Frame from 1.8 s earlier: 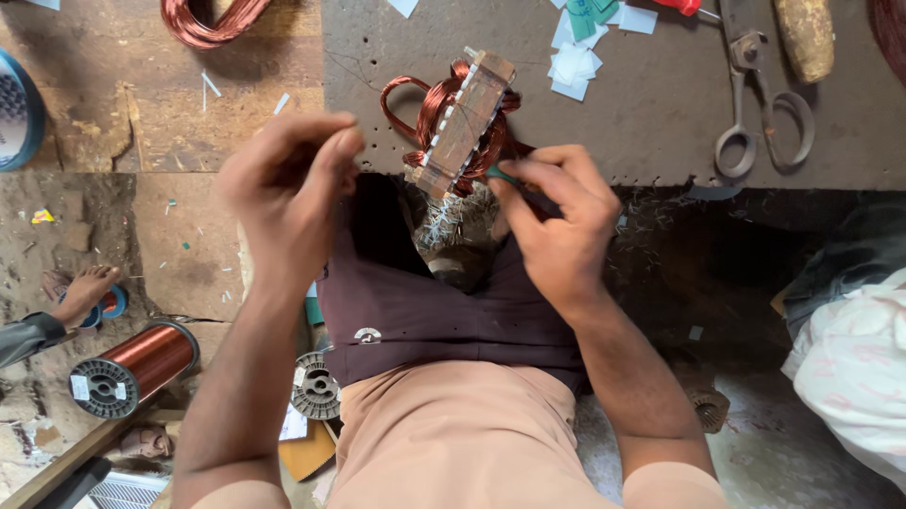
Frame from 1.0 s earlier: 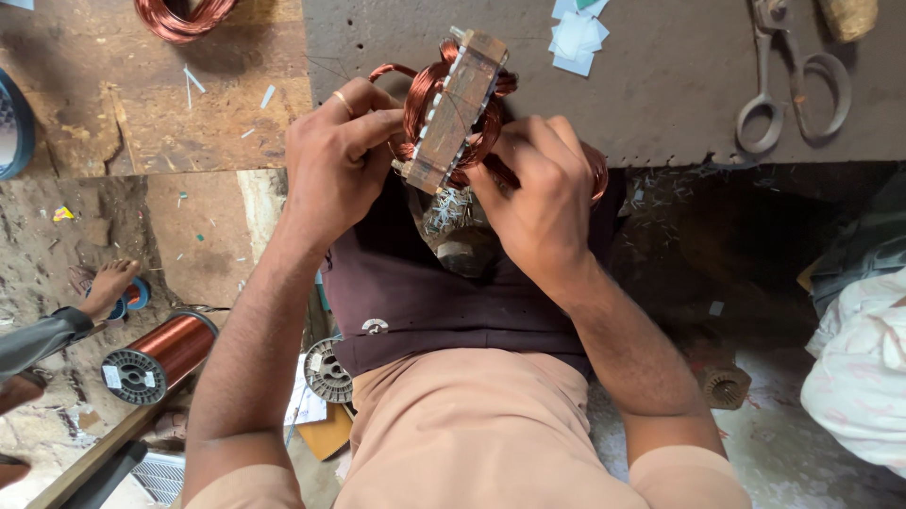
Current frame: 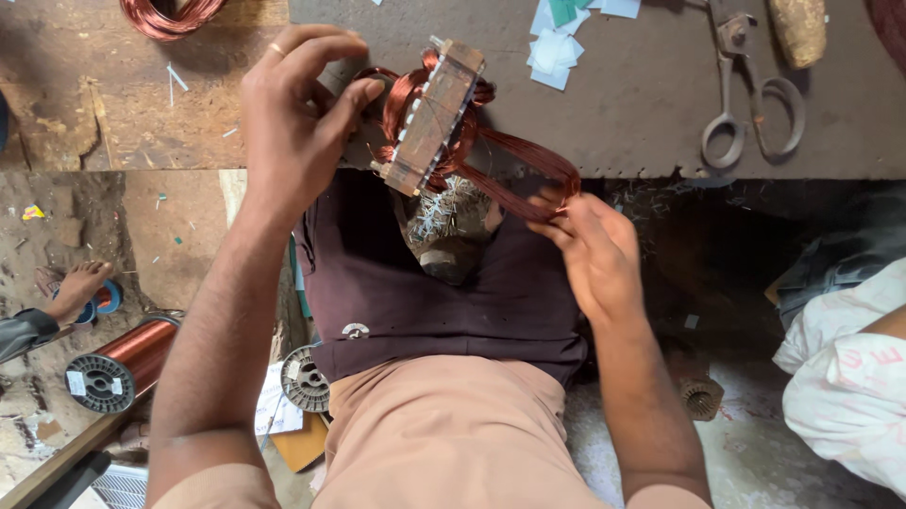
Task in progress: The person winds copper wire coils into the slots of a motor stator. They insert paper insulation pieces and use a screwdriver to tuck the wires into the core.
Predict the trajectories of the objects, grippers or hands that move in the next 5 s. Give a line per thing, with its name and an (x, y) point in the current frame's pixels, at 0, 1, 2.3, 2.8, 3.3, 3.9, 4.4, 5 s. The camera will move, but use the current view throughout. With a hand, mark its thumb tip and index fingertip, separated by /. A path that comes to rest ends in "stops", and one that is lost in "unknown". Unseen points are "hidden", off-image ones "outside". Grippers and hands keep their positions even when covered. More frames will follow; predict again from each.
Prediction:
motor stator with copper coils: (435, 117) (422, 115) (430, 96) (419, 84) (421, 102) (423, 122) (421, 137) (422, 133)
left hand: (377, 79)/(364, 48) (477, 80)/(473, 77) (662, 91)/(646, 80) (606, 28)/(605, 26) unknown
right hand: (581, 204)/(553, 192) (629, 250)/(631, 239) (574, 196)/(554, 177) (562, 135)/(538, 117) (550, 135)/(549, 109) (475, 178)/(475, 165) (439, 191)/(446, 181) (443, 178)/(456, 162)

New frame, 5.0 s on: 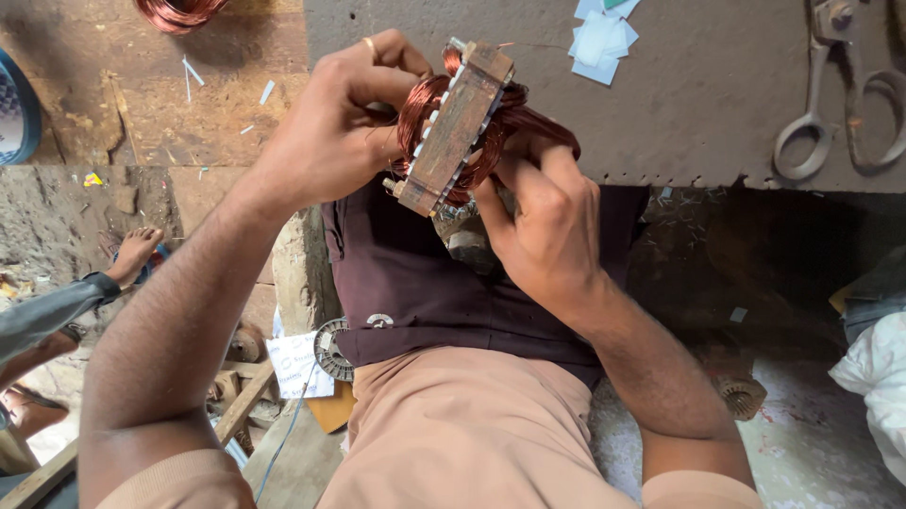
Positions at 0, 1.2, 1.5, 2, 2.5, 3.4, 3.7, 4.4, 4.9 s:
left hand: (445, 134)/(436, 121) (433, 135)/(426, 127) (413, 124)/(407, 121) (429, 115)/(422, 93) (424, 114)/(436, 89) (416, 119)/(432, 100) (408, 128)/(430, 91) (405, 119)/(436, 100) (430, 105)/(445, 97)
right hand: (475, 178)/(491, 161) (470, 174)/(493, 158) (474, 191)/(485, 166) (474, 184)/(469, 163) (478, 180)/(474, 165) (500, 201)/(492, 169) (502, 197)/(499, 161) (571, 204)/(589, 184) (515, 153)/(516, 142)

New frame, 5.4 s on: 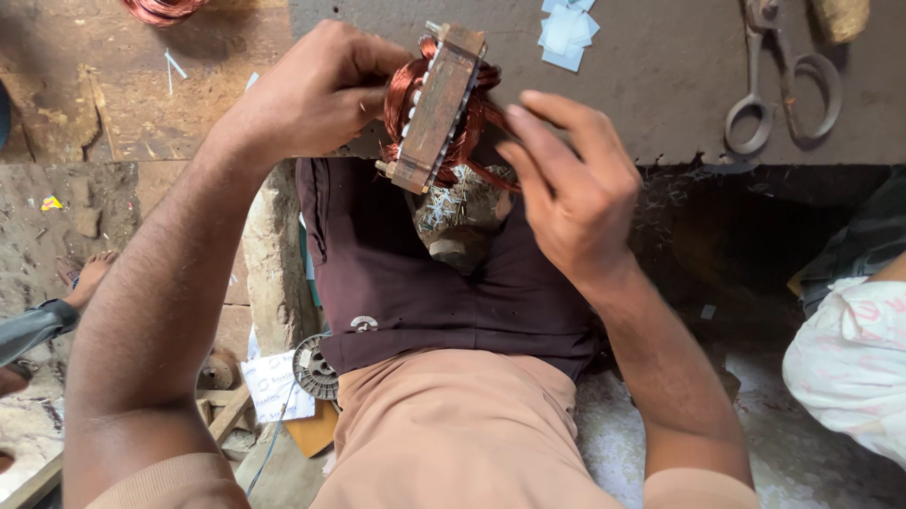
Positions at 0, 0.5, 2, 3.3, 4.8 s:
motor stator with copper coils: (436, 109) (433, 109) (437, 107) (452, 118) (410, 131)
left hand: (419, 96)/(433, 84) (409, 95)/(407, 80) (418, 78)/(445, 19) (432, 94)/(462, 35) (435, 102)/(426, 35)
right hand: (512, 142)/(516, 119) (491, 119)/(484, 107) (541, 143)/(542, 127) (540, 216)/(526, 193) (564, 121)/(543, 69)

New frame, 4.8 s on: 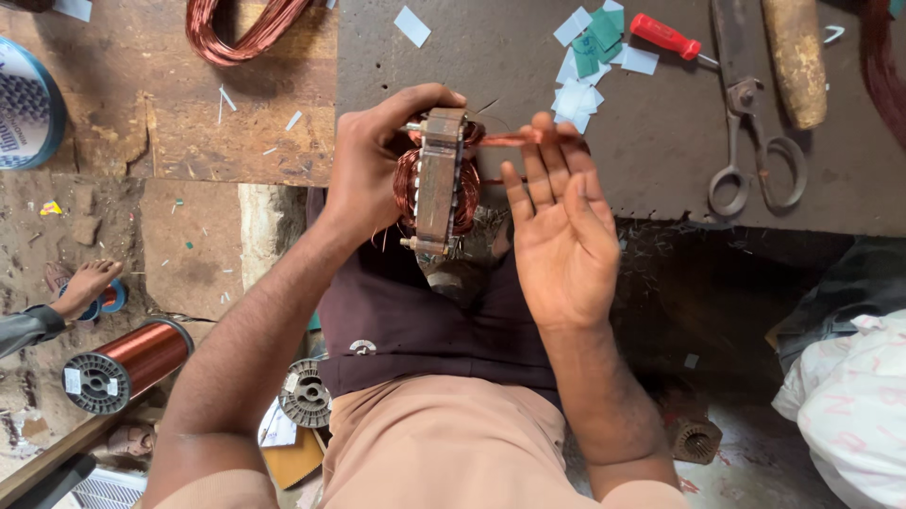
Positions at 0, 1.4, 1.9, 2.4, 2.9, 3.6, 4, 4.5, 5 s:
motor stator with copper coils: (439, 180) (469, 164) stops
left hand: (462, 155)/(461, 99) (424, 154)/(420, 154) (464, 168)/(448, 179) (436, 177)/(452, 167) (438, 170)/(448, 165) (431, 172)/(445, 163) (431, 170)/(439, 162) (426, 168)/(430, 163) (421, 173)/(431, 163)
right hand: (578, 184)/(563, 139) (481, 216)/(481, 202) (469, 218)/(469, 195) (472, 213)/(485, 204) (464, 207)/(482, 202) (466, 208)/(485, 193) (463, 206)/(480, 193) (464, 205)/(475, 183) (467, 199)/(482, 189)

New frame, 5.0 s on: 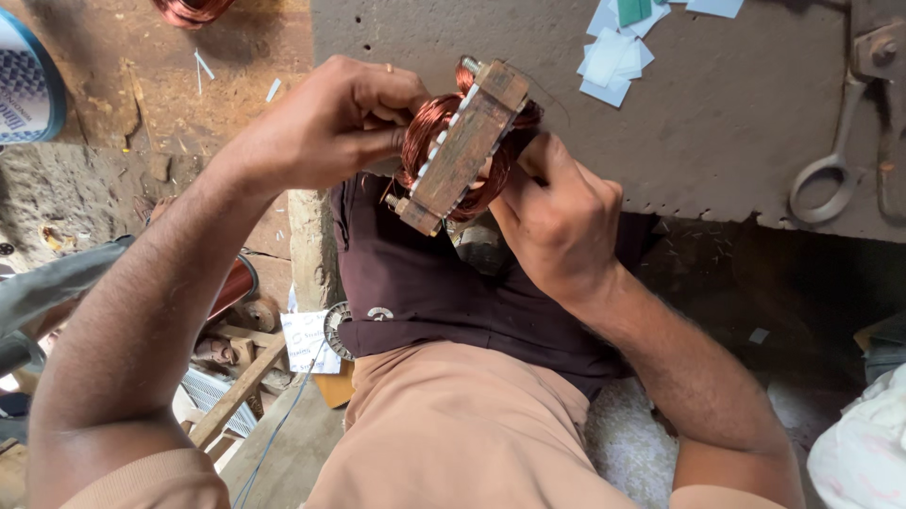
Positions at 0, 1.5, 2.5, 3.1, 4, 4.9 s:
motor stator with copper coils: (463, 147) (454, 174) (454, 174) (466, 166) (462, 167) (463, 154)
pale blue insulation paper piece: hidden (638, 174) (502, 332) (345, 163) hidden hidden
left hand: (422, 145)/(436, 130) (350, 115)/(328, 62) (486, 341)/(484, 328) (335, 162)/(331, 161) (469, 138)/(470, 102) (421, 140)/(470, 101)
right hand: (478, 179)/(496, 167) (609, 218)/(663, 163) (509, 329)/(518, 321) (490, 207)/(496, 194) (482, 207)/(497, 203) (469, 201)/(511, 204)

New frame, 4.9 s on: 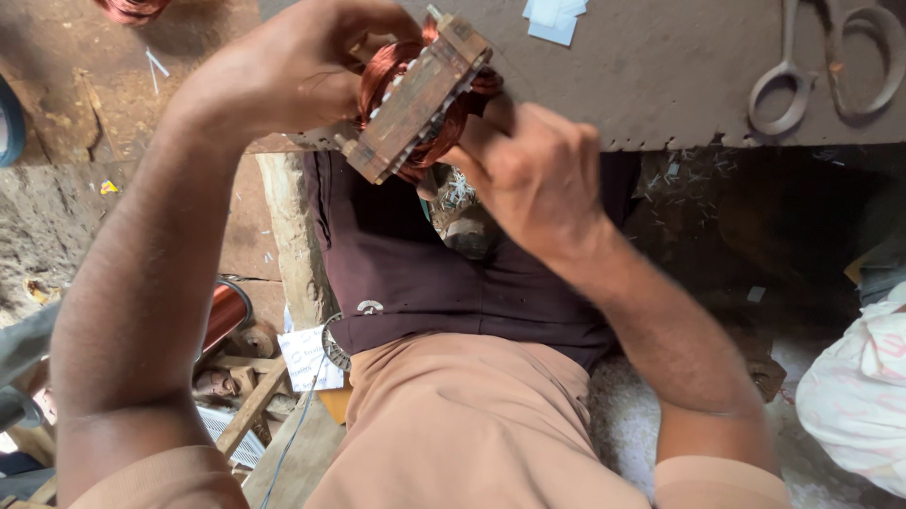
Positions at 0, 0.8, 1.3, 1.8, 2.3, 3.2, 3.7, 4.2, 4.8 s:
motor stator with copper coils: (419, 99) (390, 90) (388, 95) (385, 93) (386, 90) (390, 85) (381, 97) (388, 97) (386, 91)
left hand: (380, 100)/(422, 55) (373, 76)/outside (373, 55)/outside (362, 93)/outside (383, 71)/outside (383, 59)/outside (383, 91)/outside (350, 72)/(383, 75) (381, 57)/(398, 88)
right hand: (435, 155)/(477, 153) (448, 97)/(464, 72) (444, 87)/(460, 55) (441, 92)/(452, 72) (444, 86)/(445, 51) (473, 65)/(462, 34) (419, 81)/outside (441, 110)/(481, 13) (438, 116)/(464, 135)

